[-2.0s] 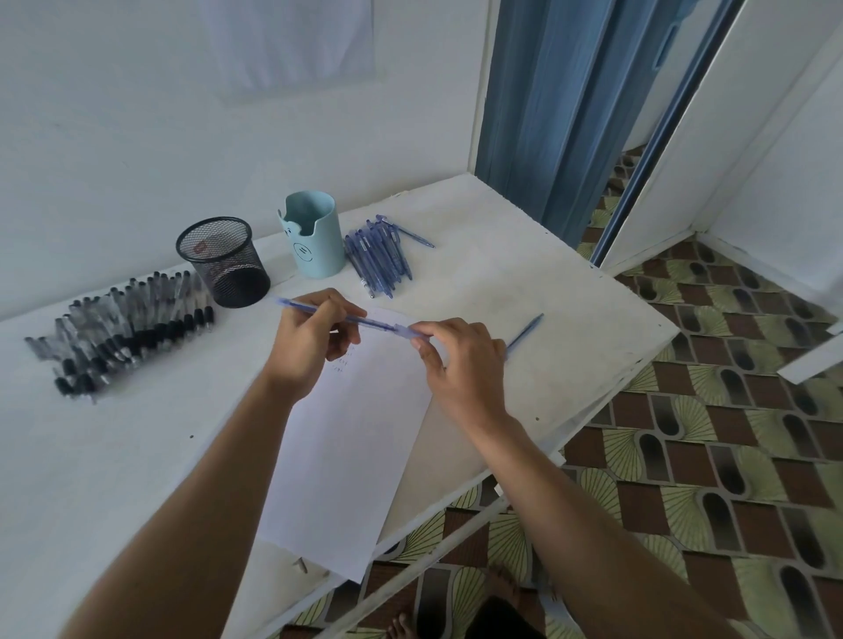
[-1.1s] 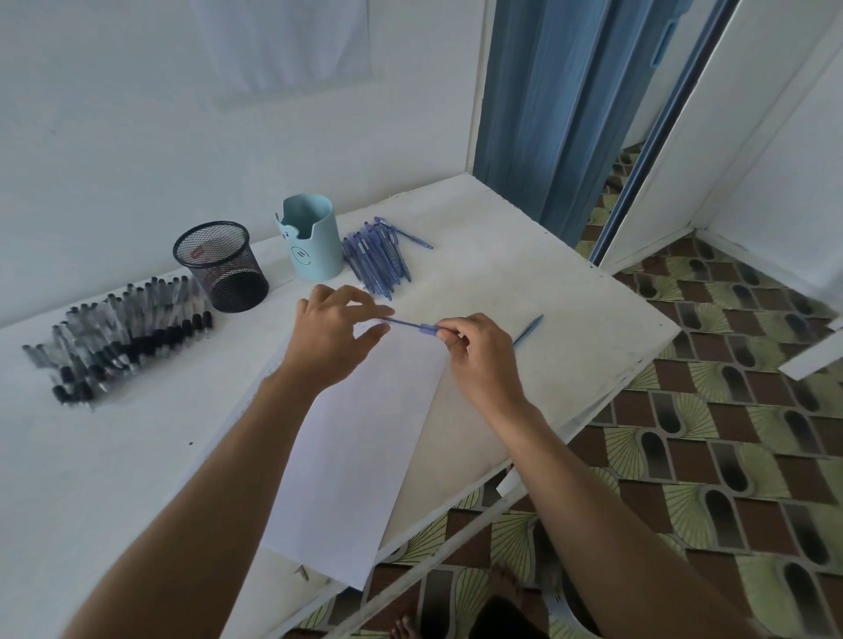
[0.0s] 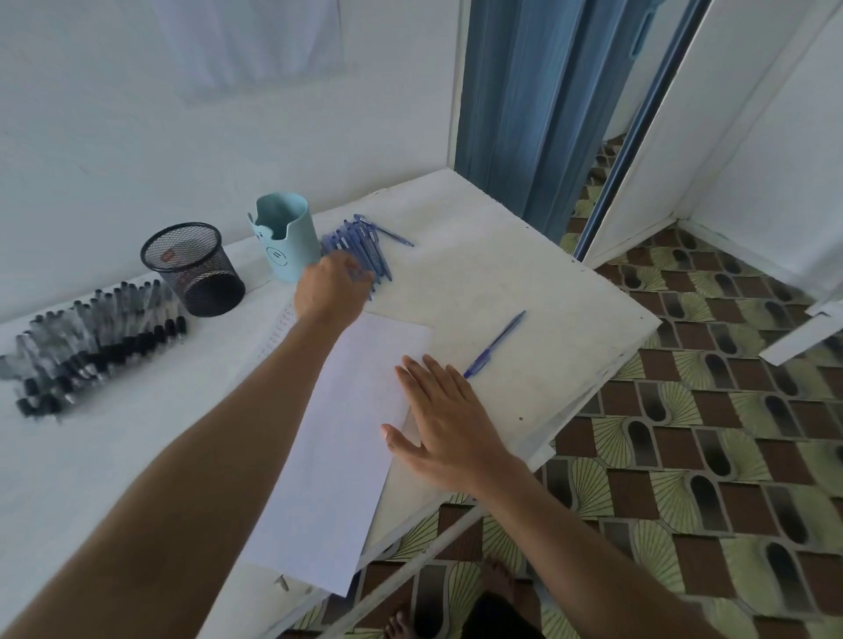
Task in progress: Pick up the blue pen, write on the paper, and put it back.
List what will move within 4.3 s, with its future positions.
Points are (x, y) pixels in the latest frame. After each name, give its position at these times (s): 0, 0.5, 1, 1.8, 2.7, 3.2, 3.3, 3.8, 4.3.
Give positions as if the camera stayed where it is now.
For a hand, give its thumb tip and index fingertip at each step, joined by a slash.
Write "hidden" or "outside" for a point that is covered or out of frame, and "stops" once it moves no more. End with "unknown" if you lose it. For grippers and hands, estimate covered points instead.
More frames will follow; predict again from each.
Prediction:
blue ballpoint pen: (495, 344) (498, 343) (433, 300) (300, 338) (256, 344) (260, 344) (261, 344) (266, 346) (274, 346)
left hand: (364, 270)/(356, 270) (494, 346)/(471, 344) (424, 299)/(422, 293) (255, 296)/(281, 331) (292, 352)/(273, 354) (288, 359)/(268, 356) (290, 358)/(269, 356) (295, 359)/(277, 357) (300, 361)/(280, 357)
right hand: (386, 423)/(400, 361) (399, 437)/(412, 381) (400, 435)/(413, 383) (393, 399)/(415, 342) stops

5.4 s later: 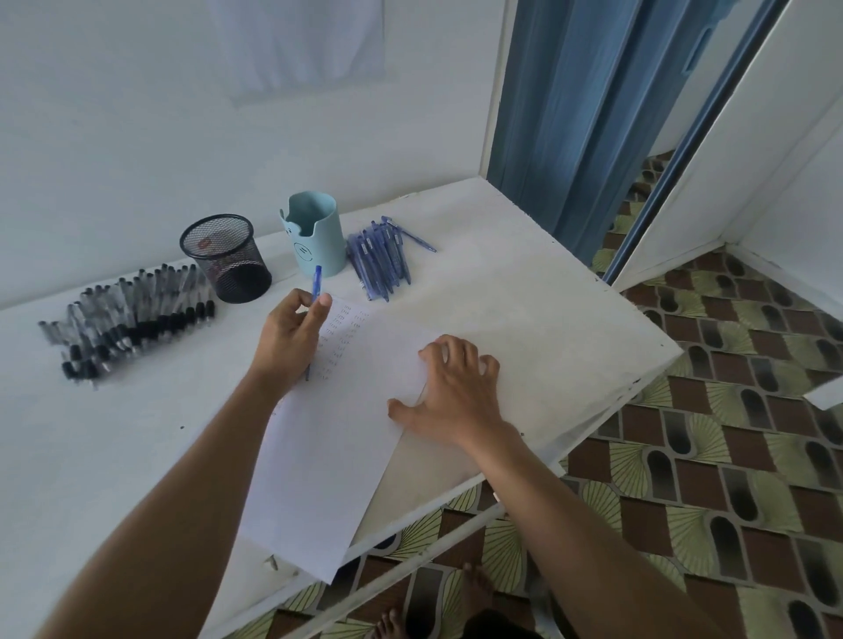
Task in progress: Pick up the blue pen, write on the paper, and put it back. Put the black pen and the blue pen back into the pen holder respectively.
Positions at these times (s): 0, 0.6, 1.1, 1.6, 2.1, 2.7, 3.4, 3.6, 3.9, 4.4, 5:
blue ballpoint pen: (312, 320) (363, 256) hidden hidden hidden hidden hidden hidden hidden hidden hidden
black mesh pen holder: (227, 258) (227, 258) (227, 258) (227, 258) (229, 261) (236, 328) (224, 330) stops
bunch of black pens: (95, 333) (95, 333) (95, 333) (95, 333) (95, 333) (95, 333) (95, 333) (95, 333) (103, 339) (80, 345) (70, 357)
bunch of black pens: (175, 302) (175, 302) (175, 302) (175, 302) (175, 302) (175, 302) (175, 302) (175, 302) (174, 297) (165, 303) (169, 323)
left hand: (324, 292)/(319, 317) (362, 257)/(367, 268) (374, 241)/(360, 251) (294, 279)/(288, 281) (212, 271)/(212, 260) (216, 347)/(221, 336) (52, 349)/(57, 347) (58, 322)/(12, 350) (111, 304)/(51, 335) (90, 328)/(39, 351) (83, 344)/(56, 365)
right hand: (394, 397)/(421, 357) (420, 316)/(431, 280) (423, 314)/(429, 283) (352, 333)/(343, 317) (293, 345)/(299, 306) (302, 335)/(300, 310) (96, 353)/(63, 344) (130, 333)/(119, 307) (169, 307)/(175, 279) (158, 306)/(172, 287) (151, 335)/(188, 300)

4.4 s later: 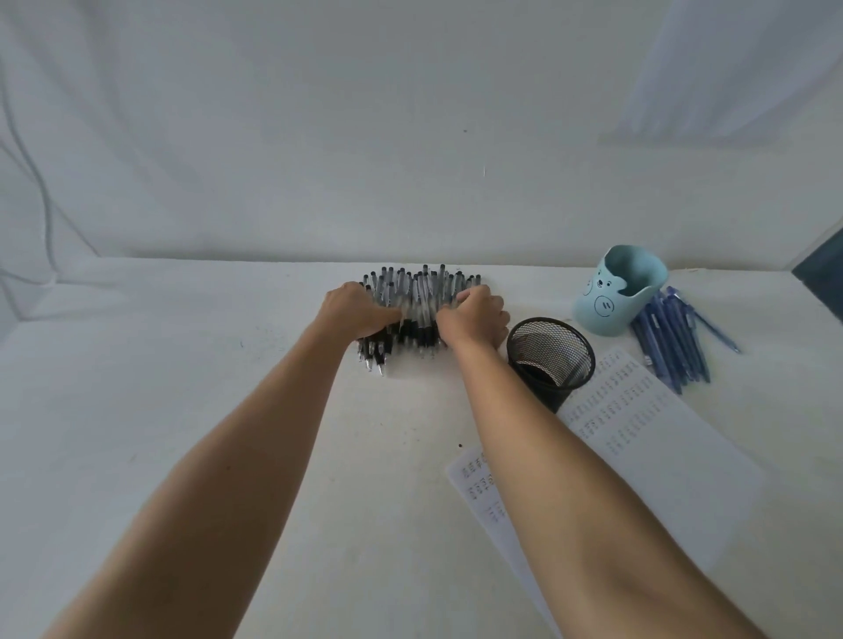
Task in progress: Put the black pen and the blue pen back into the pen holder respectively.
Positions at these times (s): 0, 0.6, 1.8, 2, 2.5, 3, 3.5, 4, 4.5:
black mesh pen holder: (548, 364) (548, 364) (548, 364) (548, 364) (548, 364) (548, 364) (548, 364) (548, 364) (541, 386)
bunch of black pens: (382, 321) (372, 329) (327, 360) (375, 330) (534, 285) (550, 354) (540, 355) (535, 353) (548, 343)
bunch of black pens: (454, 308) (454, 329) (444, 360) (492, 332) (670, 299) (617, 307) (568, 338) (566, 349) (573, 345)
left hand: (396, 311)/(365, 320) (389, 324)/(368, 335) (348, 349)/(357, 359) (403, 306)/(408, 326) (570, 271)/(556, 291) (523, 284)/(534, 292) (512, 305)/(525, 291) (540, 310)/(521, 312) (605, 362)/(569, 294)
right hand: (450, 309)/(464, 295) (441, 336)/(473, 312) (417, 341)/(424, 361) (465, 309)/(474, 328) (639, 278)/(648, 297) (593, 269)/(598, 316) (568, 300)/(561, 298) (586, 290)/(546, 309) (548, 409)/(548, 363)

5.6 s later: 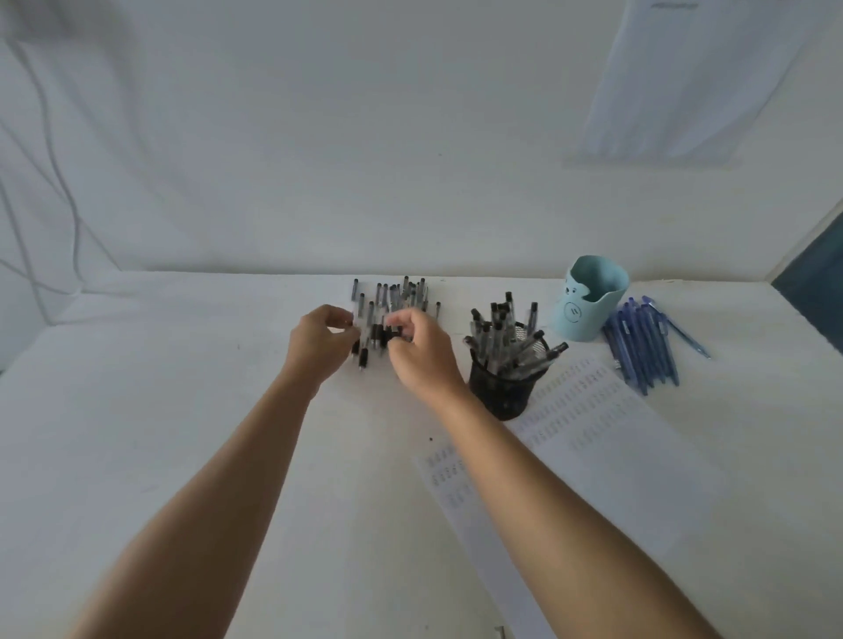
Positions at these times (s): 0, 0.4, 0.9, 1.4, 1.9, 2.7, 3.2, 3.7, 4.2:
bunch of black pens: (370, 324) (370, 328) (342, 336) (334, 342) (334, 338) (330, 328) (332, 338) (382, 324) (482, 294)
bunch of black pens: (411, 303) (412, 327) (418, 328) (420, 344) (408, 335) (420, 344) (425, 347) (488, 348) (623, 335)
left hand: (355, 328)/(353, 320) (401, 301)/(343, 304) (356, 330)/(342, 318) (359, 347)/(315, 334) (331, 350)/(324, 329) (351, 330)/(335, 309) (368, 329)/(341, 338) (419, 300)/(411, 320) (510, 268)/(495, 295)
right hand: (402, 346)/(385, 323) (402, 304)/(442, 298) (413, 329)/(430, 309) (413, 335)/(426, 317) (398, 325)/(403, 311) (396, 328)/(404, 328) (400, 327)/(410, 340) (466, 313)/(473, 327) (594, 298)/(600, 310)

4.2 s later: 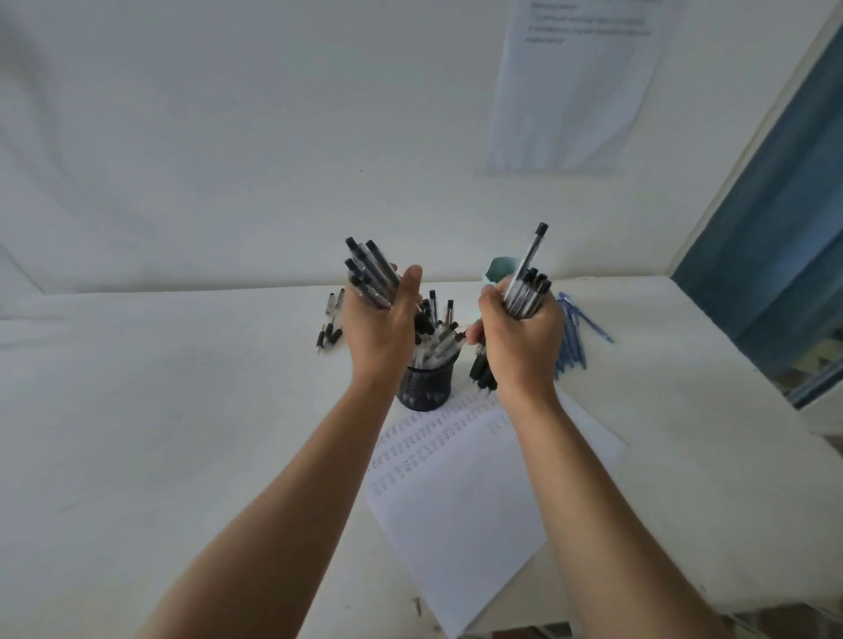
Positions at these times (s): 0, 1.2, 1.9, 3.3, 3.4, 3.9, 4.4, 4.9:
bunch of black pens: (391, 292) (421, 330) (405, 331) (420, 332) stops
bunch of black pens: (510, 320) (507, 333) (450, 303) (441, 324) (441, 325) (445, 329) stops
left hand: (412, 267)/(405, 293) (413, 312)/(415, 262) (364, 303)/(380, 289) (455, 333)/(418, 280) (461, 335)/(407, 261) (429, 320)/(428, 305) (443, 314)/(447, 302) (449, 349)/(434, 283)
right hand: (487, 289)/(490, 300) (486, 313)/(492, 317) (429, 267)/(428, 291) (416, 401)/(431, 357) stops

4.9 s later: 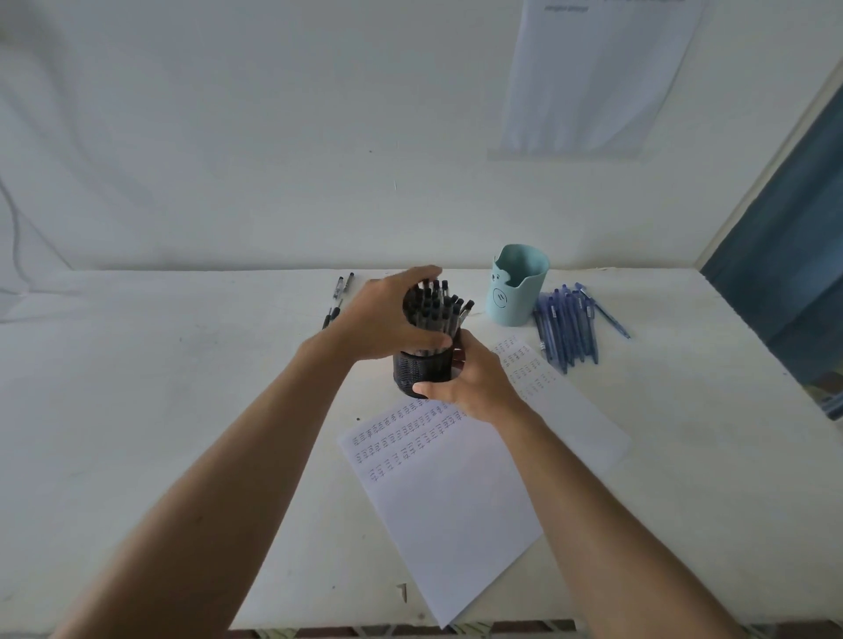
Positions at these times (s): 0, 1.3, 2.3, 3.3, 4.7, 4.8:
pair of black pens: (337, 302) (337, 302) (313, 316) (365, 245) hidden hidden
black pen: (356, 298) (356, 298) (365, 305) (459, 243) hidden hidden
left hand: (449, 338)/(437, 269) (305, 324)/(305, 327) (328, 309)/(319, 309) (364, 243)/(338, 169) (455, 332)/(404, 276) (444, 321)/(424, 248)
right hand: (418, 393)/(437, 346) (342, 337)/(319, 315) (373, 309)/(374, 298) (457, 234)/(494, 178) (418, 382)/(430, 337) (419, 382)/(429, 338)

